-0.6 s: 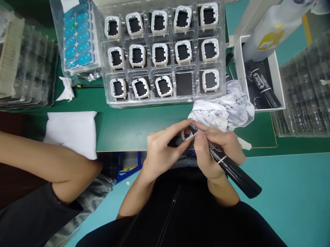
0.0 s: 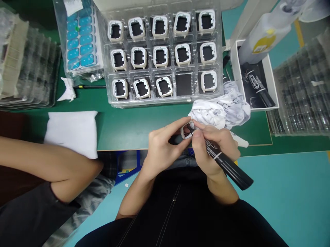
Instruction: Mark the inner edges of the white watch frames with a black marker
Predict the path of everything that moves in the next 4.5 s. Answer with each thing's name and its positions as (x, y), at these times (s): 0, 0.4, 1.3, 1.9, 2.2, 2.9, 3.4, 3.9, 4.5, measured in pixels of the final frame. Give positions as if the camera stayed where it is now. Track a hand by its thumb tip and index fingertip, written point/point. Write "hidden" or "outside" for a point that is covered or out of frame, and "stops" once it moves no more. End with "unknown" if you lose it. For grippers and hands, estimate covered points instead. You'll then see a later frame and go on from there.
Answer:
black marker: (223, 161) (223, 161) (225, 161) (236, 160) (240, 162) (269, 161) (283, 161) (287, 164) (285, 157)
white watch frame: (188, 130) (188, 130) (187, 130) (186, 131) (185, 129) (180, 89) (181, 86) stops
left hand: (165, 133)/(167, 118) (164, 133)/(167, 118) (165, 134)/(166, 118) (173, 141)/(164, 117) (172, 137)/(166, 115) (171, 84)/(167, 68) (165, 79)/(164, 77) (182, 91)/(177, 79) (182, 91)/(182, 80)
right hand: (167, 129)/(171, 136) (167, 129)/(172, 138) (169, 130)/(173, 138) (176, 135)/(186, 139) (179, 136)/(190, 139) (207, 142)/(219, 127) (224, 137)/(226, 128) (238, 138)/(224, 136) (245, 133)/(228, 133)

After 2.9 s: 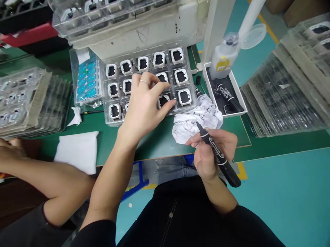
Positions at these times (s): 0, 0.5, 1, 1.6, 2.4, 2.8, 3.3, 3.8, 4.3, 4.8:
black marker: (219, 155) (230, 154) (235, 157) (236, 151) (198, 157) (187, 157) stops
white watch frame: (185, 97) (185, 97) (185, 97) (184, 96) (168, 132) (168, 134) stops
left hand: (150, 100)/(145, 88) (142, 97)/(143, 95) (162, 104)/(157, 95) (162, 104)/(159, 95) (158, 145)/(145, 125) (156, 145)/(148, 128) (154, 143)/(150, 130) (153, 142)/(150, 130) stops
right hand: (174, 145)/(182, 131) (186, 139)/(188, 131) (197, 139)/(190, 138) (204, 134)/(195, 135) (155, 145)/(165, 139) (149, 145)/(150, 141) (148, 144)/(148, 140) (148, 142)/(149, 140) stops

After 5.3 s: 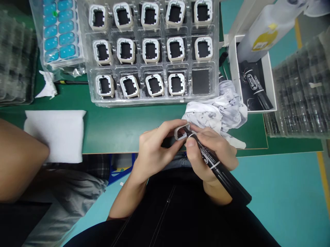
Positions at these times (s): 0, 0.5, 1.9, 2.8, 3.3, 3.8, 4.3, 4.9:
black marker: (218, 167) (221, 168) (243, 175) (254, 184) (249, 180) (243, 177) (229, 168) (225, 167)
white watch frame: (182, 132) (181, 132) (183, 130) (203, 82) stops
white watch frame: (102, 52) (102, 52) (102, 52) (121, 57) (110, 49) (184, 131) stops
left hand: (160, 135)/(162, 123) (163, 137)/(160, 122) (170, 143)/(160, 120) (86, 50)/(79, 41) (89, 42)/(52, 37) (170, 140)/(157, 112) (166, 137)/(163, 122) (163, 134)/(164, 123)
right hand: (161, 138)/(164, 139) (163, 138)/(167, 140) (181, 145)/(194, 140) (190, 151)/(205, 148) (186, 147)/(202, 145) (183, 145)/(195, 142) (166, 139)/(174, 137) (165, 137)/(170, 137)

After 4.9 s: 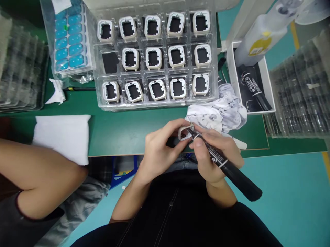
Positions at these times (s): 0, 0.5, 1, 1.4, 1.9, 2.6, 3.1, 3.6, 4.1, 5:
black marker: (226, 165) (223, 165) (219, 167) (220, 169) (225, 167) (223, 166) (234, 174) (239, 175) (246, 168) (246, 164)
white watch frame: (186, 132) (186, 132) (186, 133) (186, 133) (186, 134) (189, 135) (188, 135) (190, 136) (185, 122) hidden
left hand: (165, 135)/(165, 125) (165, 136)/(165, 125) (164, 136)/(165, 125) (164, 136)/(164, 125) (167, 138)/(164, 123) (166, 138)/(165, 125) (171, 144)/(163, 123) (171, 145)/(163, 121) (164, 130)/(156, 111) (118, 66)/(104, 51)
right hand: (167, 138)/(172, 138) (166, 137)/(170, 135) (163, 138)/(167, 135) (162, 138)/(166, 136) (166, 139)/(169, 139) (165, 137)/(168, 136) (170, 145)/(176, 144) (173, 145)/(181, 146) (185, 140)/(192, 140) (185, 137)/(193, 138)

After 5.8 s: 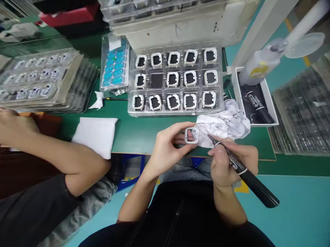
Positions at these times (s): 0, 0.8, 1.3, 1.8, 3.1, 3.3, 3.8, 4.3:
black marker: (243, 172) (229, 167) (231, 168) (227, 169) (227, 169) (228, 170) (239, 174) (243, 175)
white watch frame: (192, 134) (195, 140) (195, 141) (195, 141) (194, 141) (193, 142) (194, 142) (159, 95)
left hand: (172, 144)/(170, 125) (173, 142)/(175, 131) (172, 141)/(176, 131) (174, 141)/(175, 132) (174, 142)/(174, 131) (175, 145)/(173, 130) (177, 147)/(172, 128) (145, 100)/(133, 84)
right hand: (187, 144)/(198, 144) (177, 142)/(183, 140) (177, 142)/(182, 140) (175, 141)/(179, 139) (173, 143)/(180, 138) (175, 143)/(180, 141) (182, 147)/(192, 143) (186, 148)/(195, 147)

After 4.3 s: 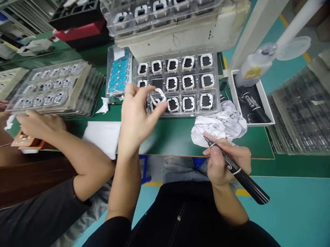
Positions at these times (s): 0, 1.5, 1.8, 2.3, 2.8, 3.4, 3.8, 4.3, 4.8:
black marker: (237, 172) (236, 184) (238, 184) (228, 171) (220, 168) (218, 168) (217, 168) (217, 169) (221, 168)
white watch frame: (157, 98) (152, 89) stops
white watch frame: (172, 83) (176, 140) (187, 146) (188, 143) stops
left hand: (144, 103)/(133, 89) (160, 135)/(158, 122) (170, 146)/(165, 128) (175, 149)/(166, 132) (171, 145)/(168, 133) (171, 147)/(169, 133) (170, 145)/(168, 136) (171, 146)/(170, 134) (173, 149)/(170, 134)
right hand: (184, 147)/(192, 146) (179, 148)/(188, 148) (182, 150)/(190, 148) (175, 146)/(180, 145) (172, 145)/(174, 139) (171, 142)/(173, 140) (172, 142)/(173, 141) (171, 143)/(172, 143) (173, 143)/(176, 142)

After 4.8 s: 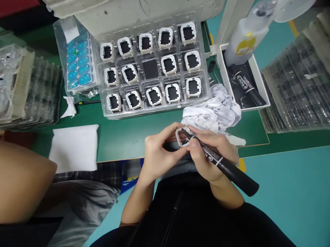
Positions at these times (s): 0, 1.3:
black marker: (221, 163) (233, 154)
white watch frame: (184, 136) (157, 63)
left hand: (166, 143)/(161, 127) (141, 66)/(131, 49)
right hand: (165, 139)/(167, 138) (175, 136)/(183, 134)

